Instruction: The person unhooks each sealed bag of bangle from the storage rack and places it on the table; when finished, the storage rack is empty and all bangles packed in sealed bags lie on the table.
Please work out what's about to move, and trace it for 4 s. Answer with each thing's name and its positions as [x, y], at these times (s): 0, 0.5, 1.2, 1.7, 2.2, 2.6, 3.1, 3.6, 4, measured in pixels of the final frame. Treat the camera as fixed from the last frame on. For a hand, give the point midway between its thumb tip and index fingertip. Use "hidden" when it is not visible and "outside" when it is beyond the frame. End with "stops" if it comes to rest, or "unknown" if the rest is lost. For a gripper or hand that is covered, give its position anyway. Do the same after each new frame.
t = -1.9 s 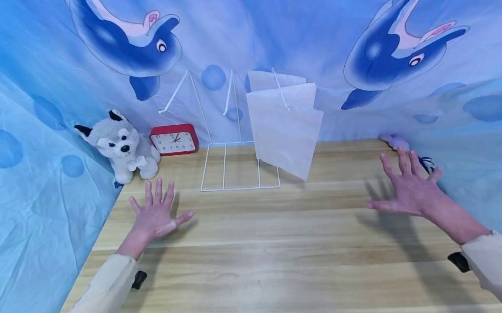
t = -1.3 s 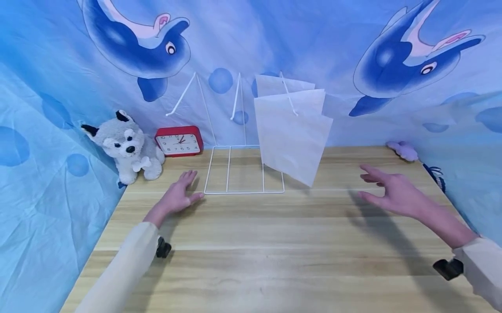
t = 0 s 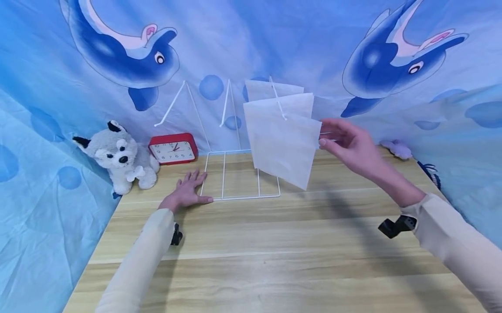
white sealed bangle bag: [285, 150] [286, 151] [286, 151] [286, 153] [297, 157] [326, 162] [369, 169] [405, 183] [428, 192]
right hand: [316, 132] [298, 119] [294, 118] [297, 118] [310, 119] [346, 124] [396, 135] [434, 152] [456, 154]

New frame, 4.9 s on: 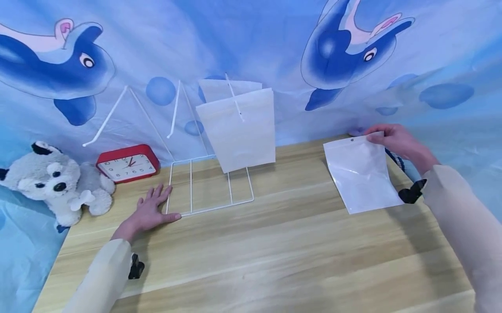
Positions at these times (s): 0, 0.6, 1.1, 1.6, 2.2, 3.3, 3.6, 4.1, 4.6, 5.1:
white sealed bangle bag: [360, 175] [359, 173] [356, 173] [352, 175] [349, 177] [351, 204] stops
right hand: [363, 135] [358, 136] [357, 138] [354, 141] [352, 145] [324, 126] [306, 115] [284, 101] [272, 98] [269, 99]

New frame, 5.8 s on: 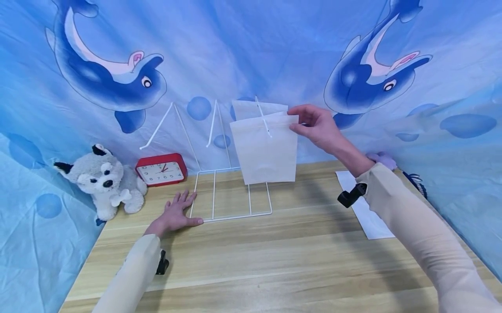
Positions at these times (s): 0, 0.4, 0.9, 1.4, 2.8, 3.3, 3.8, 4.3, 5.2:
white sealed bangle bag: [266, 150] [265, 150] [266, 152] [267, 153] [275, 169] [280, 169] [304, 169] [326, 177] [334, 186]
right hand: [286, 118] [281, 119] [278, 121] [278, 120] [287, 130] [295, 129] [321, 130] [348, 142] [353, 151]

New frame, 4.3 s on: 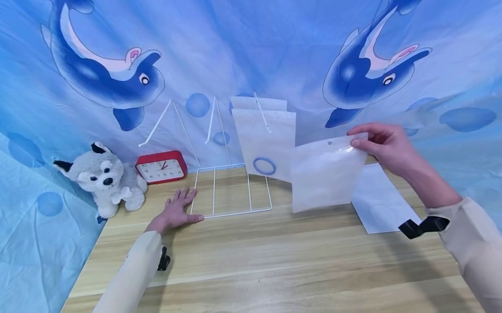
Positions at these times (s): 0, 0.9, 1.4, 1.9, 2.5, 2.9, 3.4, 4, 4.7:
white sealed bangle bag: [325, 173] [333, 182] [329, 178] [327, 177] [323, 177] [321, 180] [320, 180] [320, 182] [318, 186]
right hand: [347, 138] [352, 147] [346, 140] [343, 138] [334, 139] [326, 144] [321, 147] [320, 151] [317, 155]

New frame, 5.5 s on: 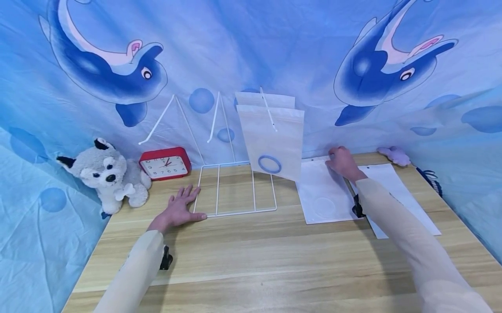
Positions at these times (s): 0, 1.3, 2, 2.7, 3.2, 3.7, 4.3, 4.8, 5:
white sealed bangle bag: [325, 190] [329, 202] stops
sealed bag with blue bangle: [272, 143] [272, 142] [273, 142] [273, 146] [275, 154] [278, 161] [280, 166] [284, 174] [285, 182]
right hand: [326, 158] [290, 117] [281, 112] [284, 113] [288, 119] [291, 126] [294, 129] [300, 140] [302, 150]

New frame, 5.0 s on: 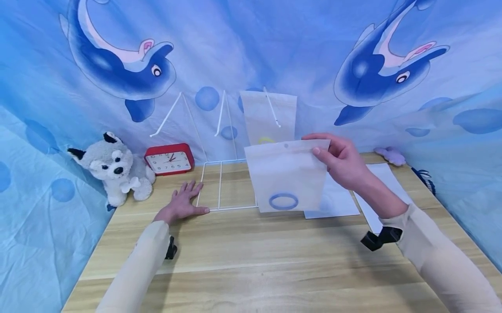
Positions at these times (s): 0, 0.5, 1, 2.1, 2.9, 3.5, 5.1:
sealed bag with blue bangle: [287, 177] [292, 196] [291, 232] [283, 243] [284, 248] [283, 253] [282, 253]
right hand: [304, 144] [311, 168] [312, 201] [287, 202] [287, 204] [284, 207] [282, 210]

